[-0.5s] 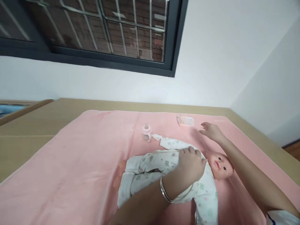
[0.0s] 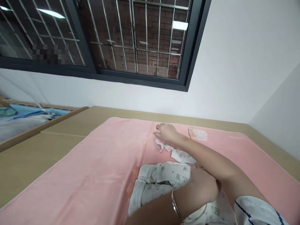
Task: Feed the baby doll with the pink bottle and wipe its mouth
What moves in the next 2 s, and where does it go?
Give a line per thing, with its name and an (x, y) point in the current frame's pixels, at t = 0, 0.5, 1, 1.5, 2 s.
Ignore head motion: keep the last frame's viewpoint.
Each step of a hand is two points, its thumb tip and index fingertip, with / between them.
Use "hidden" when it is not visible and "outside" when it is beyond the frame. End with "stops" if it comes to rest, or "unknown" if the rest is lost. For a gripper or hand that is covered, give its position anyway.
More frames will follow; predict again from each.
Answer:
pink baby bottle: (159, 144) (161, 144) (195, 139) (218, 153) (220, 153)
right hand: (155, 133)/(158, 132) (162, 144)/(159, 139) (199, 140)/(197, 135) (221, 153)/(217, 147) (235, 141)/(236, 142)

